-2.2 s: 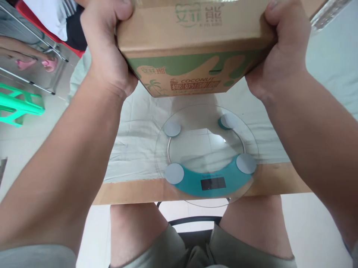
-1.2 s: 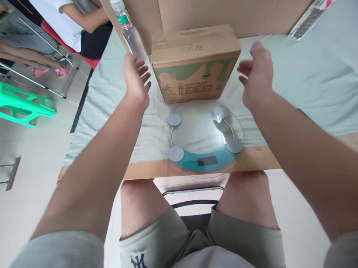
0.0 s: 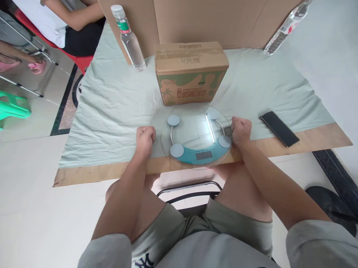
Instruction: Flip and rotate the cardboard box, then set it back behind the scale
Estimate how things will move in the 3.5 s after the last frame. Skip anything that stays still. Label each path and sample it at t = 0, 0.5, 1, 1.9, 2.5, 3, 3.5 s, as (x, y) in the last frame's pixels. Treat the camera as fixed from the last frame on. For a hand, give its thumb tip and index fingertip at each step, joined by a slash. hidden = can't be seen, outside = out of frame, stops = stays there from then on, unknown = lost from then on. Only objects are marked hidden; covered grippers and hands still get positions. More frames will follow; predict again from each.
brown cardboard box with green coconut print: (190, 72) (190, 72) (190, 72) (190, 72) (190, 72) (191, 81) (195, 84)
left hand: (152, 118)/(153, 130) (153, 108)/(140, 123) (151, 117)/(144, 135) (158, 120)/(149, 136) (156, 110)/(152, 109) unknown
right hand: (232, 112)/(230, 120) (239, 97)/(245, 116) (238, 104)/(251, 120) (238, 103)/(250, 115) (223, 89)/(224, 87) (210, 98)/(219, 72) (235, 102)/(239, 78)

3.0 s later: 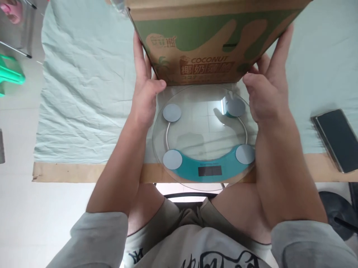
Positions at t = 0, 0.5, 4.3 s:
brown cardboard box with green coconut print: (208, 41) (221, 53) (248, 128)

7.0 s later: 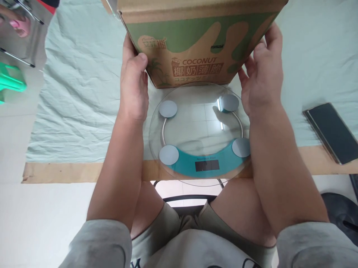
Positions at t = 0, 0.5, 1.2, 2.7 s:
brown cardboard box with green coconut print: (199, 42) (200, 35) stops
left hand: (146, 59)/(142, 43) (138, 106)/(125, 121) (140, 108)/(121, 131) (146, 114)/(131, 131)
right hand: (252, 54)/(258, 25) (273, 76)/(281, 95) (261, 89)/(275, 101) (253, 88)/(271, 101)

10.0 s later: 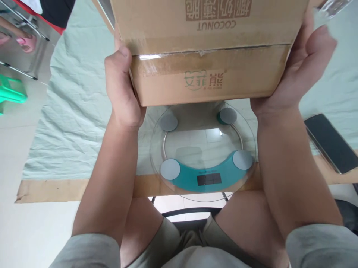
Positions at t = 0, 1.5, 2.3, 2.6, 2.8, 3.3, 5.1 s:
brown cardboard box with green coconut print: (208, 51) (199, 43) (200, 45) (206, 32) (217, 27) hidden (243, 133)
left hand: (136, 37)/(150, 23) (150, 73)/(154, 63) (144, 67)/(133, 38) (118, 31)/outside unknown
right hand: (314, 23)/(270, 12) (261, 51)/(243, 50) (244, 57)/(246, 35) (266, 55)/outside (301, 60)/outside unknown

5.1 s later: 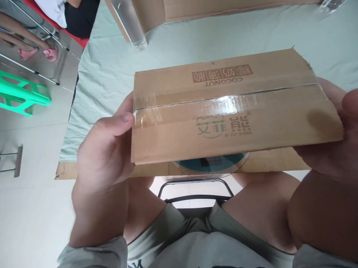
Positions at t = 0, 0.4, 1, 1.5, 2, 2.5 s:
brown cardboard box with green coconut print: (229, 106) (230, 109) (214, 48) (202, 52) (206, 49) (204, 48)
left hand: (105, 106)/(130, 101) (73, 51)/(119, 28) (9, 75)/(71, 13) (133, 54)/(140, 21) (146, 38)/(121, 16) (159, 45)/(160, 46)

